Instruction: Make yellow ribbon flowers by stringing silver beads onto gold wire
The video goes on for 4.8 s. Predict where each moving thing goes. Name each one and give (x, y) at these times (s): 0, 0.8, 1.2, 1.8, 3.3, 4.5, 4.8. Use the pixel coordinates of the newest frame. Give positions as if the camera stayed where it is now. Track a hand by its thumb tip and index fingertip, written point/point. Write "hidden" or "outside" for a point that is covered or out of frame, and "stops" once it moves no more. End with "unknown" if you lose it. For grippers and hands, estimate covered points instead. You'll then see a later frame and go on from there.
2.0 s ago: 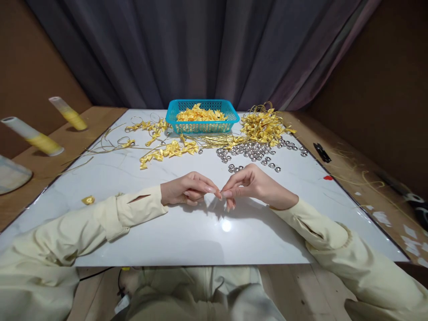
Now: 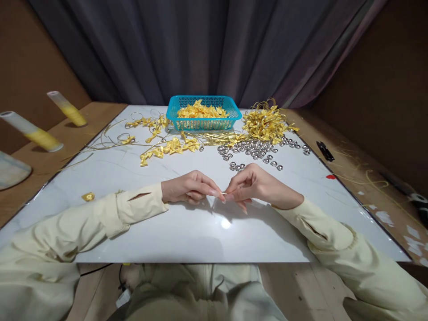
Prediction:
left hand: (216, 195)/(223, 200) (222, 188)/(221, 198) (218, 186)/(223, 199) (219, 190)/(223, 196) (224, 189)/(222, 200) (221, 194)/(223, 206) (220, 201)/(221, 207)

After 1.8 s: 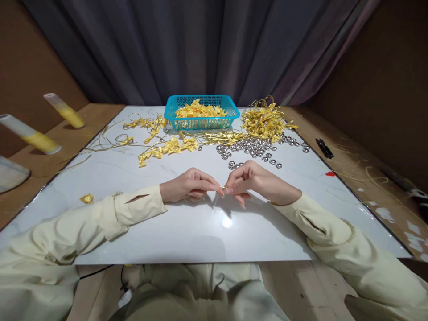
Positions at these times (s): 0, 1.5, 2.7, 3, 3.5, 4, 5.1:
thin gold wire: (223, 188) (222, 191) (222, 198) (222, 201) stops
left hand: (218, 189)/(222, 195) (223, 187)/(221, 199) (219, 193)/(222, 204) (219, 200)/(220, 206) (218, 201)/(220, 207) (220, 200)/(220, 206) (219, 199)/(224, 206)
right hand: (226, 193)/(226, 198) (228, 196)/(225, 201) (226, 200)/(227, 205) (226, 204)/(228, 208) stops

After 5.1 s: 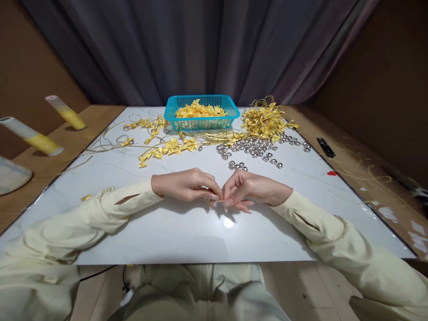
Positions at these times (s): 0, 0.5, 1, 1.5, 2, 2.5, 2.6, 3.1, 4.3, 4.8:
thin gold wire: (221, 202) (221, 197) (220, 193) (220, 191) (221, 191) (221, 189) (221, 189) (221, 188) (221, 183) (221, 182)
left hand: (219, 200)/(224, 207) (213, 206)/(217, 202) (217, 199)/(217, 207) (217, 200)/(219, 202) (218, 197)/(220, 203) (219, 194)/(222, 198) (218, 193)/(221, 199) (219, 193)/(222, 198) (220, 187)/(220, 196) (218, 184)/(225, 190)
right hand: (225, 205)/(228, 209) (224, 201)/(227, 205) (224, 197)/(226, 202) (224, 195)/(226, 201) (224, 195)/(225, 200) (224, 193)/(227, 197) (223, 193)/(226, 198) (224, 192)/(226, 197) (222, 187)/(224, 193) (223, 185)/(225, 190)

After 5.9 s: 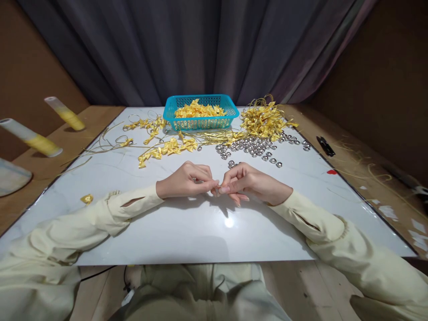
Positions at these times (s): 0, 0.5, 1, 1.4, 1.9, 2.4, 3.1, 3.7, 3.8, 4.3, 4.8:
thin gold wire: (219, 186) (219, 186) (219, 189) (219, 193) (217, 195) (217, 195) (219, 195) (218, 194) (217, 192) (219, 185) (225, 184)
left hand: (220, 185)/(217, 196) (220, 184)/(215, 196) (210, 187)/(217, 187) (208, 184)/(214, 196) (207, 184)/(213, 198) (208, 185)/(213, 196) (203, 180)/(204, 187) (141, 176)/(147, 179) (135, 177)/(141, 179) (118, 167)/(126, 169) (108, 162)/(116, 166)
right hand: (222, 193)/(224, 197) (223, 192)/(226, 196) (224, 195)/(224, 199) (223, 199)/(225, 202) (222, 200)/(225, 204) (222, 200)/(224, 203) (222, 199)/(225, 203) (219, 198)/(226, 204) (219, 195)/(228, 201) (223, 191)/(232, 194) (227, 187)/(236, 191)

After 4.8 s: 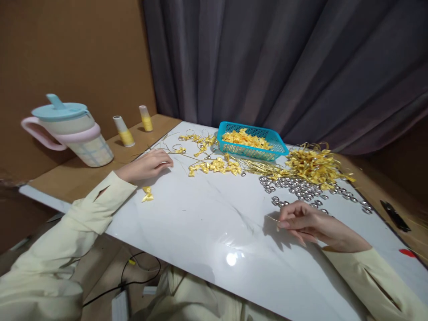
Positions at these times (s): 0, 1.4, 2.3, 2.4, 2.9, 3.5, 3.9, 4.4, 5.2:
thin gold wire: (275, 220) (302, 218) (309, 223) (310, 225) (306, 238) (293, 227) (301, 214) (324, 216) (299, 204)
left hand: (171, 164)/(171, 169) (332, 242)/(319, 236) (319, 233)/(307, 224) (324, 238)/(308, 234) (312, 242)/(290, 245) (317, 242)/(289, 235) (293, 223)/(271, 222) (235, 192)/(222, 202) (226, 183)/(235, 168)
right hand: (278, 225)/(286, 233) (308, 230)/(305, 233) (316, 229)/(314, 231) (319, 231)/(316, 234) (319, 250)/(320, 255) (294, 237)/(284, 234) (309, 218)/(306, 225) (331, 222)/(339, 232) (302, 205)/(318, 219)

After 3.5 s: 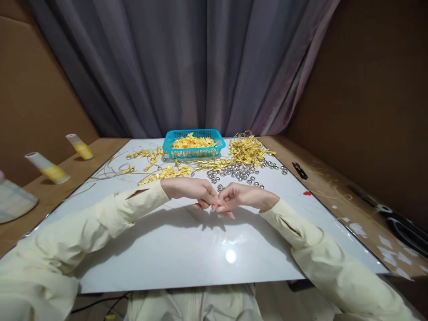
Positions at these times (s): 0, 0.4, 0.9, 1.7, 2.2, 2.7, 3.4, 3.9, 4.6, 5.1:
thin gold wire: (217, 205) (220, 192) (231, 189) (209, 186) (227, 165) (251, 191) (236, 193) (225, 198) (233, 186) (217, 183)
left hand: (228, 211)/(212, 213) (213, 202)/(200, 208) (168, 193)/(161, 206) (160, 188)/(172, 172) (164, 193)/(163, 203) (111, 187)/(112, 193) (161, 153)/(161, 153) (231, 215)/(235, 216) (98, 137)/(94, 134) (220, 188)/(225, 195)
right hand: (219, 213)/(217, 214) (225, 194)/(229, 200) (236, 191)/(246, 196) (206, 186)/(223, 192) (230, 164)/(244, 172) (251, 193)/(265, 199) (237, 196)/(248, 201) (225, 200)/(223, 203) (233, 184)/(242, 193) (214, 185)/(217, 177)

